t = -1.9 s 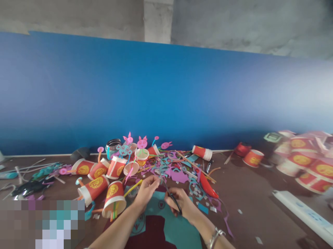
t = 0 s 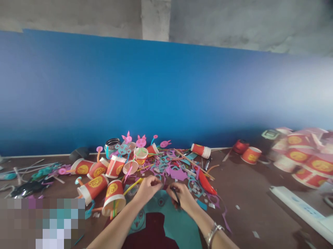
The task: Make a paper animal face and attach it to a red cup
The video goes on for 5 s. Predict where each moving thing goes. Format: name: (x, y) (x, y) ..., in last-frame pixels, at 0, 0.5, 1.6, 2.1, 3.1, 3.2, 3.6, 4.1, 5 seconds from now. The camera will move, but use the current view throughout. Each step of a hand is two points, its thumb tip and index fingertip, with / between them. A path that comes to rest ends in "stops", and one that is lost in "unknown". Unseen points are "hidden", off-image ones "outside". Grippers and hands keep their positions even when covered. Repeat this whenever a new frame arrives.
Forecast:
black-handled scissors: (175, 194) (178, 190) (169, 225) (164, 220) (162, 204) (161, 203) (158, 199) (153, 196) (149, 200)
large teal paper sheet: (175, 219) (175, 219) (174, 206) (173, 203) (175, 215) (174, 214) (174, 210) (174, 213) (168, 208)
left hand: (161, 184)/(161, 187) (148, 203)/(155, 196) (144, 231)/(148, 221) (139, 230)/(146, 224) (141, 233)/(146, 225) (141, 233)/(146, 224) (143, 236)/(147, 224) (145, 237)/(146, 229) (143, 231)/(151, 223)
right hand: (165, 191)/(168, 195) (169, 187)/(171, 190) (165, 232)/(166, 244) (160, 226)/(160, 236) (162, 211)/(165, 218) (161, 211)/(164, 217) (160, 208)/(164, 209) (157, 205)/(160, 205) (155, 207)/(156, 209)

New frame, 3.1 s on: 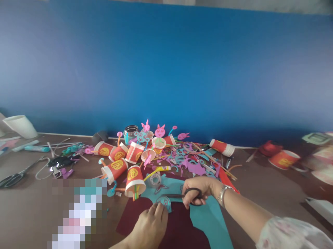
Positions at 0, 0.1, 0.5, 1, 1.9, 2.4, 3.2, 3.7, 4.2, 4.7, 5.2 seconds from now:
black-handled scissors: (183, 196) (182, 195) (179, 190) (173, 187) (170, 190) (180, 186) (193, 189) (190, 188) stops
large teal paper sheet: (199, 210) (199, 209) (198, 205) (196, 207) (195, 203) (207, 216) stops
teal paper animal face: hidden hidden hidden hidden (164, 203) (166, 197) (174, 168) (177, 170) stops
left hand: (160, 218)/(164, 211) (161, 219)/(165, 210) (162, 221)/(165, 211) (164, 223)/(165, 215) (166, 219)/(172, 212) (163, 211)/(171, 203) (178, 169)/(173, 168) (180, 171)/(175, 169) stops
right hand: (184, 203)/(186, 210) (183, 203)/(184, 208) (181, 199)/(184, 201) (180, 197)/(180, 196) (177, 198)/(175, 199) (174, 193)/(172, 194) (182, 187)/(182, 186) (181, 187)/(180, 186) (180, 184)/(182, 188) stops

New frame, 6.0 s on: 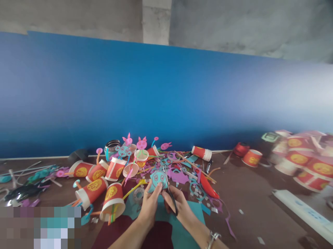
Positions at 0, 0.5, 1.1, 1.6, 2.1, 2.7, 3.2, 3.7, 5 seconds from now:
left hand: (161, 183)/(159, 177) (161, 182)/(162, 178) (160, 182)/(162, 179) (161, 182)/(163, 179) (160, 181)/(162, 180) (159, 180)/(161, 181) (159, 181)/(160, 187) (158, 181)/(157, 184) (160, 182)/(159, 182)
right hand: (161, 193)/(164, 199) (161, 192)/(164, 199) (162, 192)/(164, 199) (162, 192)/(166, 200) (163, 193)/(167, 201) (163, 195)/(168, 203) (164, 198)/(168, 204) (163, 200)/(167, 204) (164, 202)/(166, 205)

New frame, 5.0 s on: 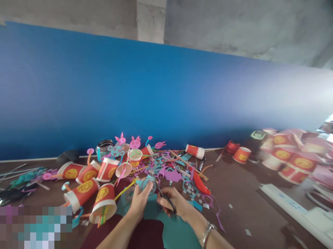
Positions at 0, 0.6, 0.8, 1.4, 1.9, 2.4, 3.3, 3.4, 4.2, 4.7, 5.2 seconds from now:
left hand: (153, 181)/(153, 181) (154, 182)/(154, 184) (155, 182)/(154, 184) (156, 183)/(157, 185) (157, 184)/(158, 188) (156, 183)/(157, 185) (155, 182)/(157, 183) (154, 182)/(156, 181) (154, 182)/(156, 183) (151, 180)/(151, 185) (151, 179)/(152, 180)
right hand: (157, 201)/(159, 204) (156, 201)/(160, 203) (157, 200)/(161, 204) (158, 195)/(160, 199) (159, 193)/(159, 198) (160, 193)/(161, 199) (158, 193)/(161, 198) (159, 193)/(161, 198) (159, 193)/(161, 198) (158, 193)/(161, 199) (157, 196)/(161, 201)

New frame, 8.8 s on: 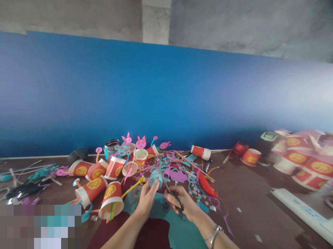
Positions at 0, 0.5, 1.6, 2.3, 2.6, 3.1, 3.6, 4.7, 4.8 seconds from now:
right hand: (165, 194)/(167, 201) (164, 195)/(168, 203) (164, 196)/(167, 202) (166, 195)/(166, 178) (165, 196)/(164, 180) (166, 197)/(163, 183) (165, 197)/(163, 185) (167, 201)/(162, 192) (167, 201)/(163, 192)

